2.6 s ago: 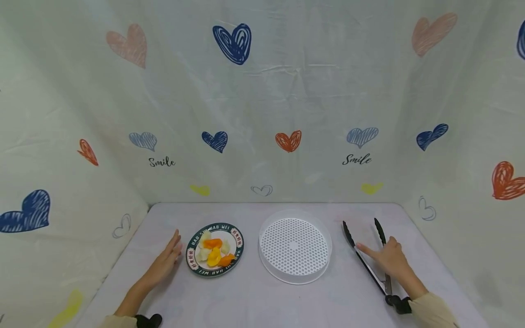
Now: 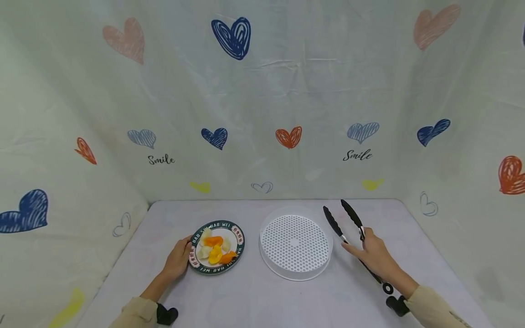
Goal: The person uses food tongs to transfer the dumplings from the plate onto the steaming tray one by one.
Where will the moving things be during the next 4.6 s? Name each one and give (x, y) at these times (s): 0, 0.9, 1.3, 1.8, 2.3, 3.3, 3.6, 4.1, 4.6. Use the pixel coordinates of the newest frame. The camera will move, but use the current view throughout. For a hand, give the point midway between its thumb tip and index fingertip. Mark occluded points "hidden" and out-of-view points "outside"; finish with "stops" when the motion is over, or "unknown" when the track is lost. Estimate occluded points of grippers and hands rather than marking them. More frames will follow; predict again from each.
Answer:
black-tipped metal tongs: (358, 245) (325, 242) (306, 246) (279, 259) (264, 268) (255, 268) (254, 268) (254, 268) (256, 261)
orange dumpling: (227, 258) (227, 258) (227, 258) (227, 258) (227, 258) (224, 257) (223, 257) (223, 256) (222, 248)
right hand: (352, 241) (315, 242) (299, 253) (272, 268) (258, 279) (250, 281) (250, 280) (250, 279) (251, 271)

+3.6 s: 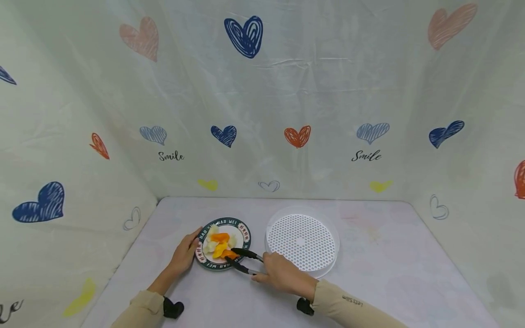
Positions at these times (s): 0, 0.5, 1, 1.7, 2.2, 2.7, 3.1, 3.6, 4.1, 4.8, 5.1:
black-tipped metal tongs: (260, 266) (260, 266) (262, 259) (302, 238) (314, 241) (313, 243) (313, 238) (290, 236) (266, 247) (257, 252) (256, 252)
orange dumpling: (230, 254) (229, 253) (229, 245) (269, 215) (283, 222) (285, 226) stops
right hand: (256, 278) (256, 277) (257, 269) (295, 242) (309, 247) (309, 251) (308, 244) (286, 241) (261, 257) (251, 263) (249, 264)

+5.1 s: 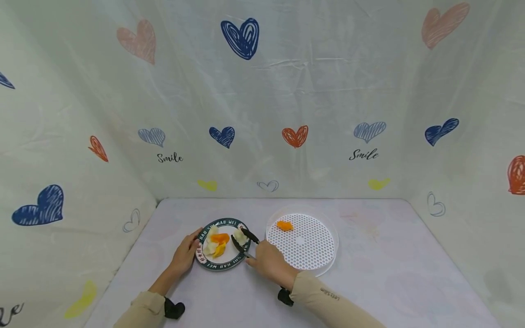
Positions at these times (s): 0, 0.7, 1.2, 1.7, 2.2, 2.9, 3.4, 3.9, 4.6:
black-tipped metal tongs: (256, 251) (254, 250) (255, 248) (260, 240) (277, 231) (311, 232) (318, 234) (318, 234) (308, 234)
white dumpling: (240, 237) (242, 237) (242, 236) (243, 226) (257, 215) (293, 215) (298, 219) stops
right hand: (249, 264) (250, 262) (250, 259) (256, 247) (273, 234) (309, 236) (317, 238) (317, 241) (305, 238)

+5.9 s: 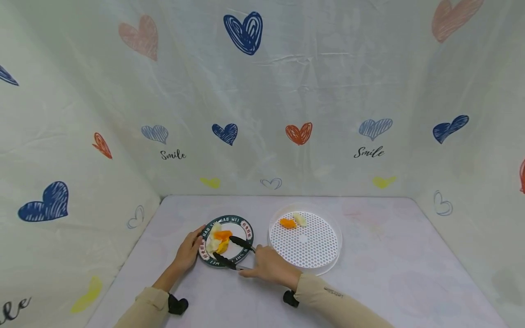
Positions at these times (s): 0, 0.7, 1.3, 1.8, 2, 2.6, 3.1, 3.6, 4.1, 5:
black-tipped metal tongs: (249, 261) (248, 260) (252, 257) (261, 252) (266, 251) (290, 247) (306, 247) (309, 248) (307, 247) (299, 234)
yellow dumpling: (223, 246) (223, 246) (226, 241) (234, 233) (238, 231) (261, 226) (276, 226) (280, 233) stops
right hand: (245, 271) (244, 272) (247, 267) (255, 259) (261, 256) (287, 250) (303, 251) (307, 254) (304, 255) (296, 238)

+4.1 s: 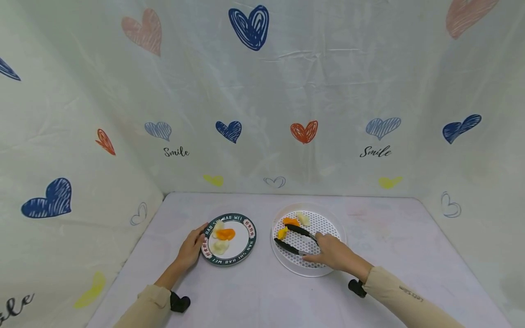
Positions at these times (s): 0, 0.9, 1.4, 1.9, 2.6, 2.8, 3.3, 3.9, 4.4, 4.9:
black-tipped metal tongs: (311, 248) (303, 234) (268, 247) (250, 252) (247, 253) (246, 254) (252, 252) (268, 249) (295, 245) (321, 250)
white dumpling: (220, 247) (220, 247) (220, 247) (220, 247) (221, 245) (221, 245) (224, 241) (236, 236) (261, 228) (281, 234)
right hand: (307, 255) (299, 238) (263, 253) (245, 258) (241, 264) (241, 265) (247, 260) (263, 254) (289, 252) (314, 257)

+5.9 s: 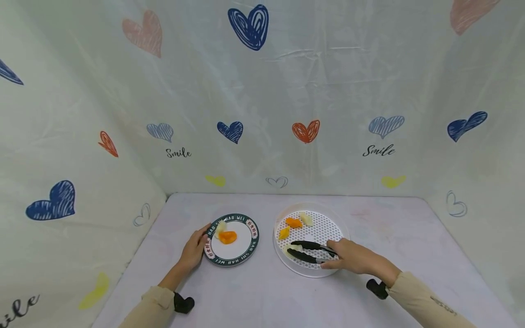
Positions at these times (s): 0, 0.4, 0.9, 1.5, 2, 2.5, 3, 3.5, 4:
black-tipped metal tongs: (329, 255) (330, 255) (321, 241) (294, 234) (271, 233) (261, 235) (258, 237) (257, 236) (263, 232)
right hand: (322, 259) (325, 262) (315, 246) (286, 240) (265, 238) (256, 241) (253, 244) (253, 244) (258, 238)

